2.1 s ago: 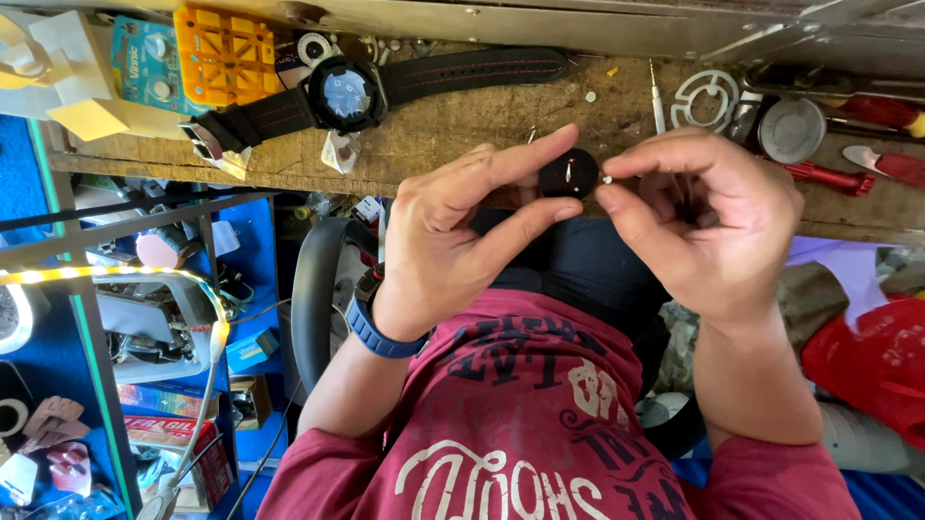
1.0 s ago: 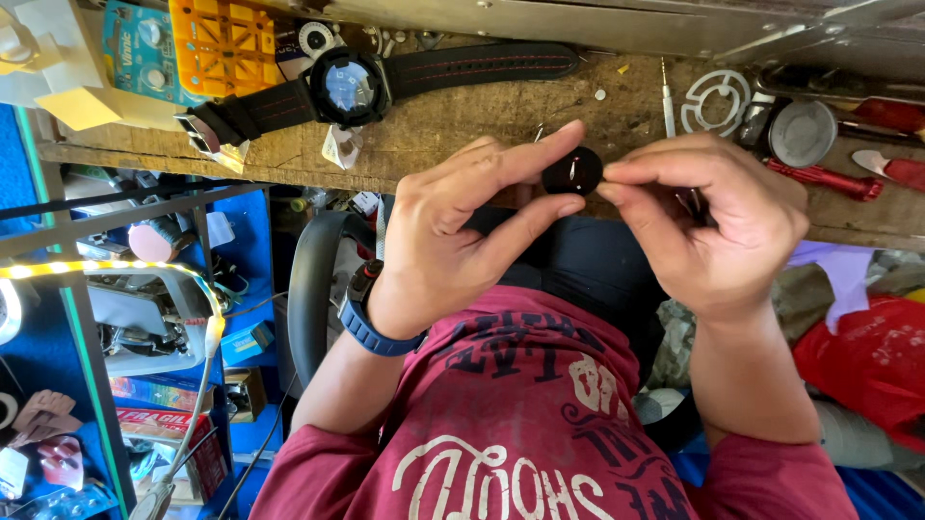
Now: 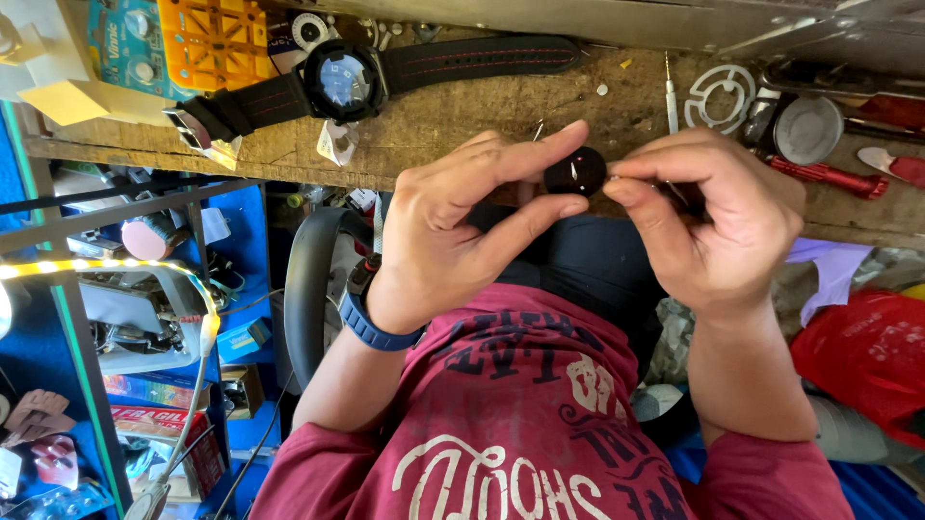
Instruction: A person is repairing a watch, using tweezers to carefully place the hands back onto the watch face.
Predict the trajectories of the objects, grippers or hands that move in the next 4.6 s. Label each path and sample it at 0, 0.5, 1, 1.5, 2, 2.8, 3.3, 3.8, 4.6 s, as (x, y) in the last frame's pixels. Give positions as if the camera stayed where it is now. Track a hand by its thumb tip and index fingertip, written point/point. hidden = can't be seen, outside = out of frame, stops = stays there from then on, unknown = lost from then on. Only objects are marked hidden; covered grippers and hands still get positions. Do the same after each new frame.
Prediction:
small round black watch dial: (578, 172) (579, 172) (577, 174) (576, 174) (577, 171) (530, 159) stops
dark metal tweezers: (676, 196) (670, 203) (680, 205) (680, 202) (677, 196) (596, 175) (552, 164) (555, 159) (544, 161)
left hand: (576, 203)/(577, 134) (577, 204)/(578, 134) (580, 207)/(578, 136) (581, 209)/(579, 134) (579, 205)/(576, 133) (538, 187)/(527, 120) (524, 184)/(518, 134) (522, 178)/(524, 134) (523, 174)/(524, 134)
right hand: (612, 167)/(626, 170) (611, 180)/(624, 168) (610, 168)/(622, 175) (599, 173)/(618, 178) (609, 170)/(627, 170) (662, 164)/(643, 135) (573, 157)/(563, 162) (592, 144)/(564, 155) (577, 149)/(551, 161)

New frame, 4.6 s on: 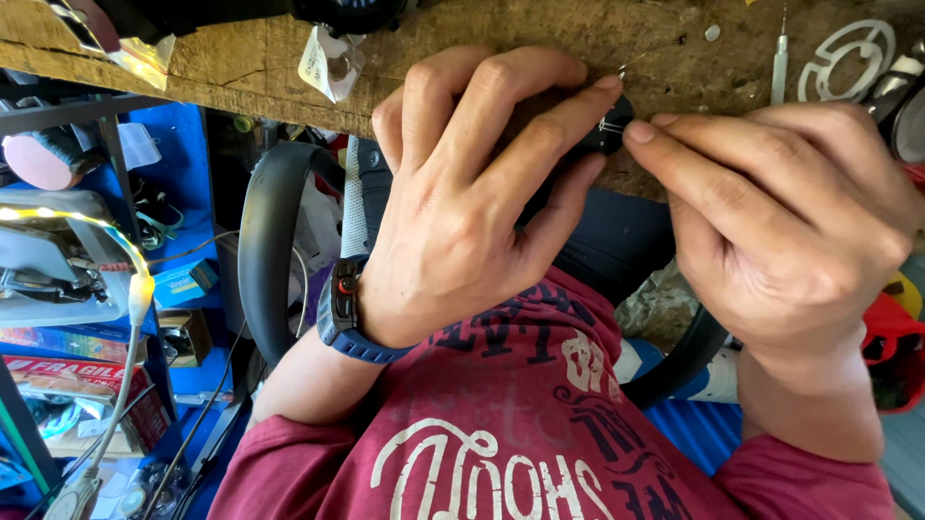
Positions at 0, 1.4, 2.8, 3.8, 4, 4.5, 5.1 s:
small round black watch dial: (606, 124) (601, 125) (605, 120) (749, 303) (786, 337) (798, 396) (801, 425)
dark metal tweezers: (619, 129) (673, 137) (718, 142) (877, 303) outside outside outside
left hand: (597, 147)/(611, 88) (591, 144)/(604, 92) (619, 157)/(613, 58) (741, 345)/(801, 268) (754, 388)/(812, 284) (779, 450)/(845, 401) (775, 480)/(842, 440)
right hand: (671, 118)/(627, 128) (663, 127)/(612, 118) (724, 139)/(726, 129) (777, 311)/(787, 292) (811, 350)/(827, 337) (829, 409)/(845, 385) (836, 435)/(844, 410)

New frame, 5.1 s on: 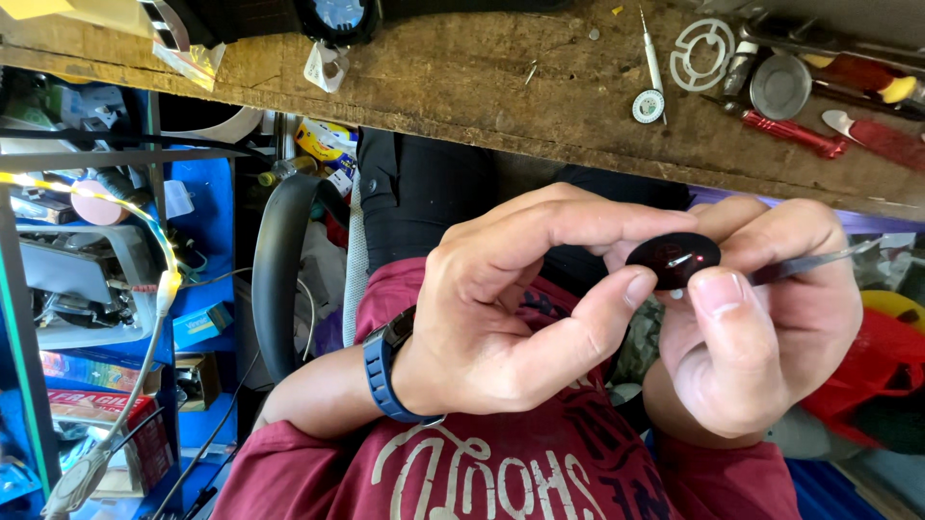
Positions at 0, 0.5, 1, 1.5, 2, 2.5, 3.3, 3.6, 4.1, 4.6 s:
small round black watch dial: (673, 259) (672, 270) (666, 276) (651, 272) (652, 276) (654, 262) (658, 265) stops
dark metal tweezers: (799, 264) (804, 267) (798, 283) (778, 309) (768, 285) (783, 277) (790, 282) stops
left hand: (642, 278)/(671, 225) (641, 294)/(665, 239) (641, 300)/(667, 244) (635, 284)/(665, 249) (638, 284)/(664, 258) (636, 268)/(672, 242) (649, 275)/(681, 245) stops
right hand: (715, 280)/(725, 267) (716, 292)/(721, 281) (706, 294)/(722, 277) (681, 294)/(711, 285) (693, 309)/(713, 274) (676, 259)/(720, 253) (676, 266)/(729, 259) (681, 269)/(738, 267) (674, 267)/(735, 267) (668, 272)/(731, 268)

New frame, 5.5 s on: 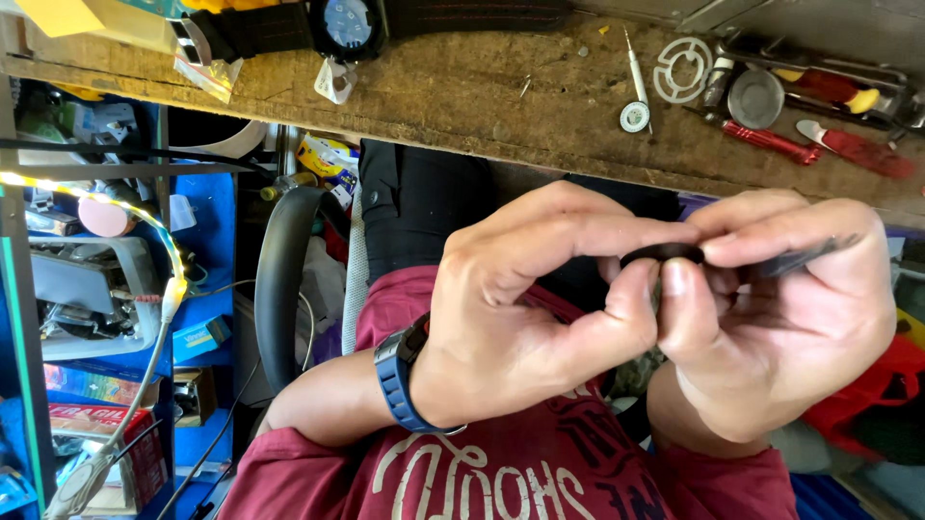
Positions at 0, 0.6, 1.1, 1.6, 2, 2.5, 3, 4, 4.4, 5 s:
small round black watch dial: (662, 254) (658, 247) (655, 254) (660, 257) (665, 250) (661, 249) (661, 247) (647, 236) (639, 222) (627, 208)
dark metal tweezers: (788, 261) (800, 256) (809, 259) (822, 264) (818, 250) (814, 229) (819, 225) (800, 192) (788, 174) (771, 156)
left hand: (647, 268)/(675, 241) (644, 260)/(655, 244) (629, 262)/(649, 249) (649, 270)/(657, 249) (648, 267)/(657, 249) (641, 266)/(649, 241) (636, 259)/(651, 198) (615, 245)/(648, 180) (607, 231)/(639, 164) (601, 219)/(630, 143)
right hand: (668, 255)/(724, 255) (669, 245)/(706, 238) (661, 252)/(703, 242) (666, 249)/(705, 247) (681, 244)/(713, 236) (677, 252)/(711, 222) (686, 249)/(717, 221) (691, 232)/(701, 199) (686, 218)/(695, 189) (674, 196)/(683, 173)

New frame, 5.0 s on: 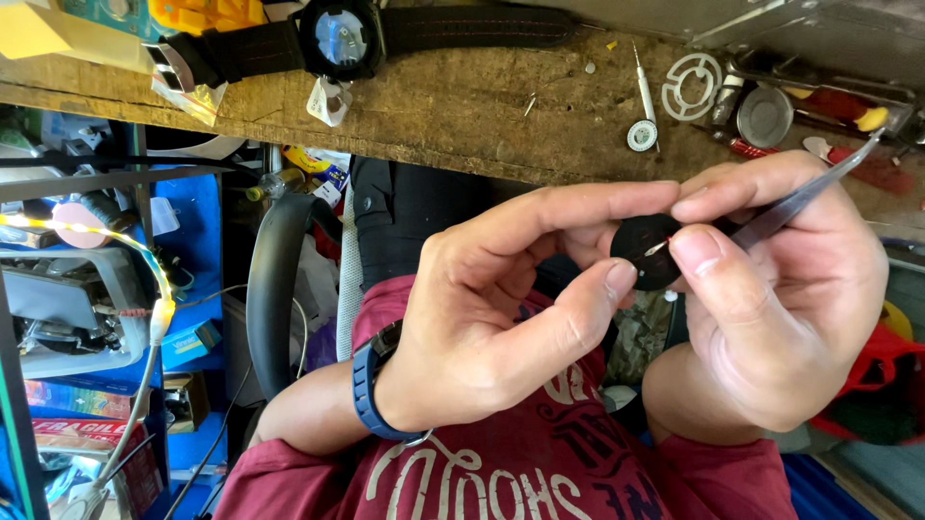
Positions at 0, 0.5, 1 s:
small round black watch dial: (649, 251) (652, 248) (643, 228)
left hand: (628, 275)/(658, 194) (636, 285)/(655, 184) (633, 273)/(633, 180)
right hand: (694, 236)/(702, 208) (703, 234)/(708, 209) (830, 231)/(709, 153)

